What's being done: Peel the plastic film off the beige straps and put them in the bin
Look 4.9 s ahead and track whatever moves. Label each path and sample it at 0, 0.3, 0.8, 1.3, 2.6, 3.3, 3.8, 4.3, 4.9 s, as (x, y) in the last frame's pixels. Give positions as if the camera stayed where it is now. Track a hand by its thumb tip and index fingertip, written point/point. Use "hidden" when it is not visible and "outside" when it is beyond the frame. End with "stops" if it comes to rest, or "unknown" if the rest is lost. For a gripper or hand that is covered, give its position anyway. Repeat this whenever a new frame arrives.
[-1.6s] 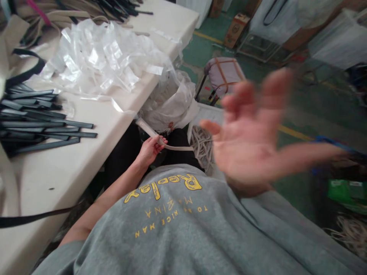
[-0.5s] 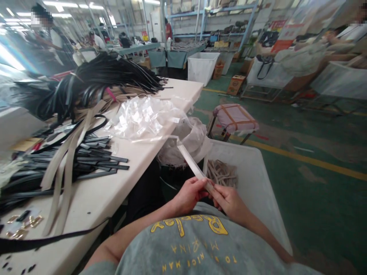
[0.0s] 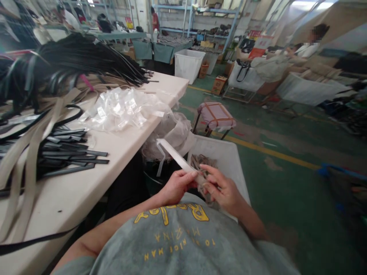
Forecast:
beige strap: (201, 180) (194, 177) (186, 172) (186, 167) (194, 194) (196, 193) (186, 177) stops
clear plastic sleeve: (175, 156) (171, 162) (167, 162) (162, 159) (188, 193) (195, 193) (185, 177) (183, 177) (185, 182)
left hand: (196, 172)/(200, 174) (186, 170)/(189, 170) (176, 162)/(177, 163) (170, 158)/(171, 159) (176, 156)/(179, 159) (190, 172)/(190, 179) (186, 153)/(185, 151) (185, 157)/(184, 157) (191, 165)/(194, 169)
right hand: (207, 184)/(201, 168) (201, 177)/(195, 164) (188, 173)/(183, 159) (187, 168)/(182, 158) (219, 163)/(215, 167) (193, 133)/(186, 135) (183, 140)/(176, 139) (178, 143)/(172, 144) unknown

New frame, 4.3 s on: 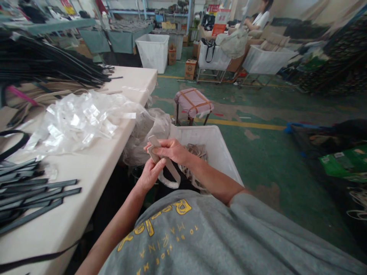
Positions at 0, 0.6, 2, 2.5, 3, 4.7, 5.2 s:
beige strap: outside outside outside outside outside outside (60, 39)
clear plastic sleeve: hidden hidden (134, 116) (131, 119) (135, 142) hidden (140, 166)
beige strap: outside outside hidden hidden hidden outside (27, 15)
left hand: (167, 160)/(167, 159) (175, 167)/(181, 168) (156, 162)/(158, 163) (137, 161)/(150, 164) (128, 173)/(137, 184) unknown

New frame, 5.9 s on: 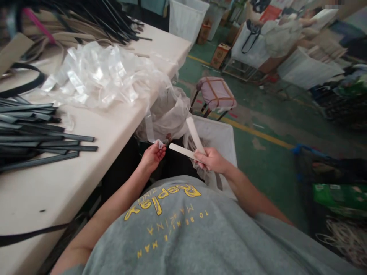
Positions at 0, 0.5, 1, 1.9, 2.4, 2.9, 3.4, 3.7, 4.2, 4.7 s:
beige strap: (192, 155) (183, 159) (180, 159) (194, 169) (189, 163) (187, 158) (181, 157) (179, 158) (187, 160) (183, 166)
clear plastic sleeve: (150, 128) (152, 129) (151, 138) (163, 153) (160, 156) (160, 153) (157, 149) (163, 151) (165, 152) (165, 153)
beige strap: (200, 147) (190, 152) (183, 152) (208, 160) (204, 153) (209, 149) (205, 149) (193, 150) (199, 138) (177, 167)
left hand: (159, 141)/(160, 144) (161, 143)/(163, 146) (169, 152)/(168, 154) (181, 162)/(179, 164) (175, 158)/(173, 160) (171, 154)/(168, 157) (164, 150)/(161, 153) (167, 151)/(166, 154) (167, 153)/(166, 155) (174, 158)/(173, 157)
right hand: (191, 155)/(196, 162) (183, 158)/(186, 165) (179, 158)/(180, 165) (197, 167)/(197, 173) (196, 162)/(188, 155) (194, 158)/(186, 151) (190, 159)/(183, 157) (181, 159)/(176, 159) (186, 145)/(180, 145) (176, 163)/(169, 161)

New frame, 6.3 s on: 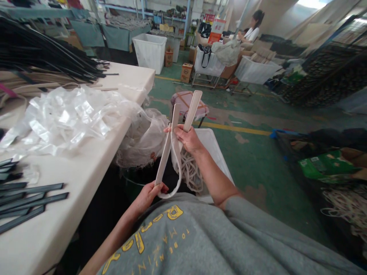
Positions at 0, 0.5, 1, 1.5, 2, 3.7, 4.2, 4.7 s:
beige strap: (171, 193) (161, 199) (167, 197) (160, 184) (182, 159) hidden hidden hidden
clear plastic sleeve: (169, 195) (159, 200) (165, 197) (159, 190) (180, 162) hidden hidden hidden
beige strap: (190, 118) (173, 139) (165, 145) (170, 155) (209, 143) (141, 171) (155, 170) (154, 164)
left hand: (165, 184)/(167, 189) (156, 164)/(158, 170) (157, 162)/(161, 164) (164, 165)/(167, 169) (170, 174)/(171, 168) (112, 174)/(120, 178) (62, 150)/(60, 160) (38, 158)/(29, 165)
right hand: (170, 129)/(164, 134) (159, 150)/(152, 153) (152, 160)/(152, 160) (159, 164)/(164, 165) (199, 145)/(201, 155) (140, 174)/(140, 184) (154, 173)/(154, 182) (154, 168)/(152, 176)

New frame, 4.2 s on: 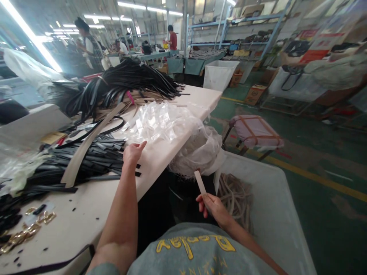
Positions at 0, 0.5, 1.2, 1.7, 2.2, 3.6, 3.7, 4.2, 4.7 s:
beige strap: (202, 189) (204, 184) (177, 173) (202, 158) (216, 148) (196, 177) (197, 176) (193, 172) (192, 170)
clear plastic sleeve: hidden (131, 137) (164, 171) (196, 178) (198, 167) (191, 181) (191, 184) (190, 188) (191, 191)
left hand: (146, 143)/(142, 149) (139, 145)/(133, 148) (158, 154)/(156, 152) (200, 191)/(200, 184) (190, 185)/(191, 182) (192, 192)/(191, 195) (193, 192)/(191, 195) (196, 198)/(193, 197) (198, 213)/(196, 214)
right hand: (202, 193)/(198, 201) (204, 187)/(197, 194) (180, 184)/(170, 191) (199, 159)/(190, 161) (214, 144)/(204, 146) (188, 182)/(191, 185) (188, 182)/(192, 183) (189, 181)/(192, 183) (188, 179)/(192, 180)

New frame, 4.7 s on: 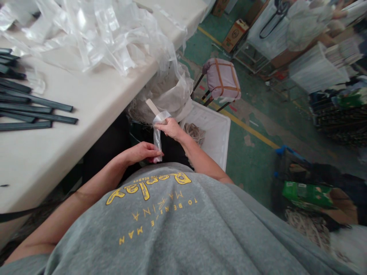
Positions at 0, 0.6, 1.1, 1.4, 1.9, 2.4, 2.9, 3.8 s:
beige strap: (159, 115) (175, 147) (162, 147) (163, 147) (163, 147) (159, 142) (168, 145) (173, 141)
clear plastic sleeve: (157, 137) (140, 129) (140, 128) (141, 127) (140, 125) (145, 130) (149, 139) (149, 137)
left hand: (163, 156)/(161, 156) (142, 127)/(144, 131) (142, 127)/(145, 130) (144, 125)/(145, 130) (145, 127)/(147, 130) (155, 136)/(156, 138) (158, 139)/(159, 142) (151, 137)/(153, 138)
right hand: (154, 125)/(158, 127) (175, 150)/(177, 159) (163, 152)/(166, 160) (163, 151)/(166, 159) (163, 152)/(166, 160) (160, 144)/(162, 152) (168, 147)/(165, 135) (174, 144)/(170, 130)

